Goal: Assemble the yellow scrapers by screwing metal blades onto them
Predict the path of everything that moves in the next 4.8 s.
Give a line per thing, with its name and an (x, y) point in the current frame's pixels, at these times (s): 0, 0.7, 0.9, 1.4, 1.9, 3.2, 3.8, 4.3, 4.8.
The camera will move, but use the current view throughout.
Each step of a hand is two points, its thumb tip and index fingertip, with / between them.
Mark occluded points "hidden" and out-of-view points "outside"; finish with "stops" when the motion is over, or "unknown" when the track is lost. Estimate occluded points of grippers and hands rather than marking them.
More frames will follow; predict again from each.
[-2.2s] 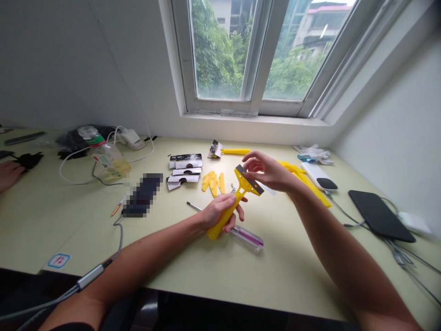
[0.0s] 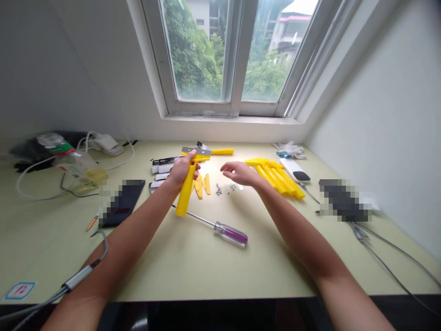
yellow scraper handle: (188, 184) (188, 184) (189, 185) (195, 192) (196, 195) (201, 201) (203, 202) stops
metal scraper blade: (196, 151) (201, 152) (202, 152) (212, 161) (214, 162) (217, 171) hidden hidden (220, 169)
yellow plastic clamp plate: (207, 184) (204, 181) (210, 171) (249, 139) (239, 151) (223, 163) (216, 174) (214, 173) (219, 173)
left hand: (197, 151)/(198, 160) (201, 151)/(200, 160) (203, 151)/(202, 160) (215, 159)/(211, 167) (215, 160)/(210, 170) (217, 168)/(216, 177) (204, 158)/(214, 178) (218, 167)/(215, 177) (226, 173)/(222, 180)
right hand: (224, 173)/(221, 174) (211, 189)/(209, 192) (221, 170)/(213, 168) (252, 137)/(254, 135) (235, 152)/(235, 144) (228, 168)/(225, 163) (220, 172)/(218, 171) (218, 172)/(220, 172) (222, 170)/(222, 173)

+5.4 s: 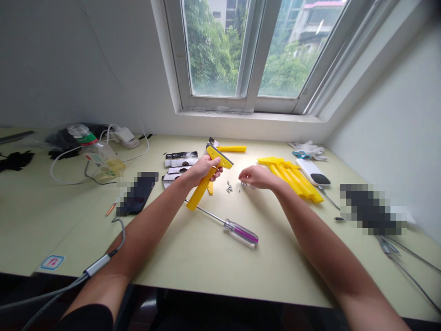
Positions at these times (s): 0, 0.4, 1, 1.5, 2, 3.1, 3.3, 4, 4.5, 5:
yellow scraper handle: (204, 184) (205, 185) (209, 189) (212, 194) (211, 194) stops
metal scraper blade: (221, 154) (225, 157) (230, 161) (238, 170) (240, 176) (242, 180) (243, 180) hidden hidden hidden
yellow plastic clamp plate: (219, 158) (222, 160) (227, 164) (235, 173) (235, 176) stops
left hand: (223, 160)/(223, 164) (225, 162)/(223, 165) (229, 167)/(229, 170) (240, 175)/(235, 181) (238, 179)/(235, 186) stops
right hand: (244, 179)/(240, 180) (242, 182)/(242, 184) (241, 165)/(242, 166) (232, 167)/(230, 169) (230, 169)/(228, 162) (233, 169)/(231, 171) (233, 170)/(232, 174) stops

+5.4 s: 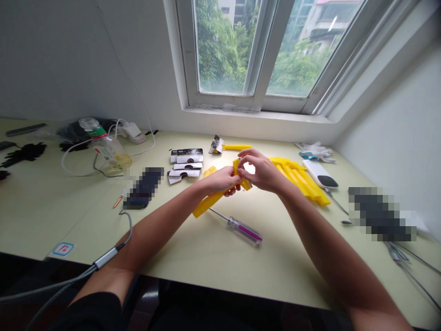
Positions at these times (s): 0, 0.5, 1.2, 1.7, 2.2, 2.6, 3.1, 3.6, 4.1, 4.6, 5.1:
yellow scraper handle: (216, 196) (216, 195) (223, 177) (212, 166) (212, 166) (212, 171) (216, 178) (216, 180) (217, 180) (208, 170) (207, 171)
metal scraper blade: hidden (249, 177) (253, 174) (240, 156) (238, 151) (234, 147) (236, 145) (236, 145) (235, 145) (216, 136) hidden
screwdriver with clear purple handle: (232, 222) (232, 222) (232, 222) (232, 222) (232, 222) (232, 222) (232, 222) (232, 222) (232, 222) (231, 220) (285, 161)
small metal screw: hidden hidden hidden hidden hidden (238, 174) (244, 155) (242, 155) (243, 156) (224, 143) (222, 145)
left hand: (245, 178)/(241, 183) (245, 177)/(241, 184) (239, 177)/(246, 178) (228, 163)/(238, 157) (229, 161)/(237, 153) (232, 156)/(233, 148) (238, 163)/(239, 153) (239, 163)/(239, 152) (240, 162)/(234, 151) (223, 152)/(214, 143) (222, 153)/(214, 145)
right hand: (241, 170)/(240, 171) (238, 168)/(239, 159) (246, 163)/(247, 152) (246, 169)/(241, 170) (238, 180)/(233, 183) (240, 172)/(237, 174) (247, 158)/(243, 157) (244, 157)/(242, 157) (245, 155)/(252, 150) (238, 234)/(240, 224) (293, 165)/(285, 158)

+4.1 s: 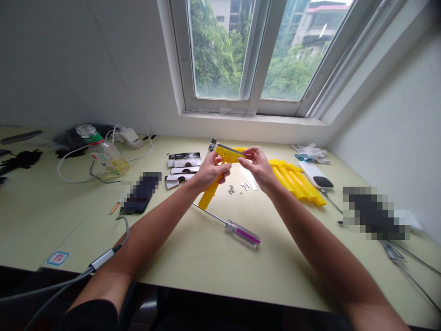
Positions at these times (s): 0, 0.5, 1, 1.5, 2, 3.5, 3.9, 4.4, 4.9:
yellow scraper handle: (214, 184) (204, 174) (204, 175) (207, 178) stops
metal scraper blade: (230, 149) (212, 141) hidden hidden hidden hidden hidden hidden hidden
screwdriver with clear purple handle: (229, 225) (229, 224) (279, 163) (279, 161) (281, 160) (279, 162) (278, 161) (274, 164) (273, 163)
small metal screw: (238, 159) (220, 147) (218, 149) (223, 152) stops
left hand: (235, 166)/(230, 155) (218, 156)/(210, 147) (218, 157)/(210, 149) (223, 160)/(215, 152) (222, 161)/(214, 152) (224, 162)/(216, 153) (223, 163)/(216, 153) (223, 164)/(216, 154) (222, 162)/(218, 151)
right hand: (241, 158)/(247, 154) (235, 238)/(237, 227) (286, 168)/(279, 161) (281, 165)/(276, 160) (283, 165)/(278, 159) (280, 165)/(277, 161) (279, 165)/(276, 159) (280, 169)/(267, 160) (278, 164)/(275, 157)

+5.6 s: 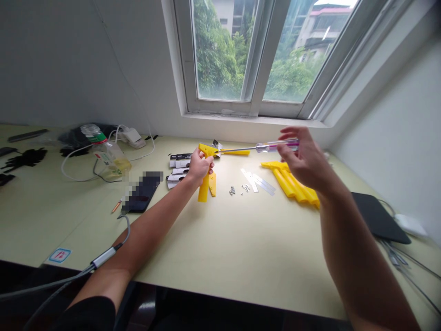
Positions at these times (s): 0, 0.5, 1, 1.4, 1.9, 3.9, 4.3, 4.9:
yellow scraper handle: (205, 177) (207, 178) (206, 178) (208, 179) (208, 179) (206, 177) (187, 162) (196, 161)
metal scraper blade: hidden hidden hidden hidden hidden hidden (185, 130) (200, 129)
screwdriver with clear purple handle: (260, 147) (263, 145) (263, 146) (265, 147) (266, 146) hidden (249, 185) (241, 223)
left hand: (216, 159)/(209, 152) (218, 160)/(209, 154) (218, 159)/(211, 151) (220, 161)/(213, 153) (220, 161)/(213, 153) (218, 160)/(212, 152) (195, 140)/(188, 135) (199, 139)/(202, 138)
right hand: (280, 145)/(280, 133) (281, 144)/(284, 127) (281, 145)/(287, 123) (281, 144)/(290, 121) (282, 142)/(291, 122) unknown

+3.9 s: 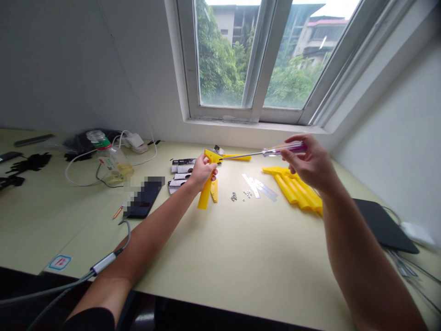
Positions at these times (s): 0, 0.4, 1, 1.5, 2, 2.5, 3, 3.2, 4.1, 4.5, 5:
yellow scraper handle: (207, 183) (189, 168) (198, 167) (206, 174) (207, 178) (213, 185) (219, 191) (219, 195) (220, 193) (223, 183) (217, 174)
metal scraper blade: hidden (187, 137) (202, 135) (215, 144) (217, 148) (229, 156) (240, 162) (241, 162) (245, 166) (250, 166) (241, 157)
yellow plastic clamp plate: hidden hidden hidden (214, 148) (215, 152) (227, 160) (237, 166) (237, 166) (240, 170) (245, 169) hidden
screwdriver with clear purple handle: hidden (252, 191) (243, 230) (237, 234) stops
left hand: (220, 166)/(214, 158) (197, 146)/(191, 142) (201, 145)/(204, 144) (213, 154)/(209, 145) (217, 156)/(213, 153) (227, 160)/(227, 161) (239, 168)/(239, 168) (246, 171)/(243, 172) (244, 177)/(242, 169) (234, 183)/(247, 174) (228, 172)/(241, 166)

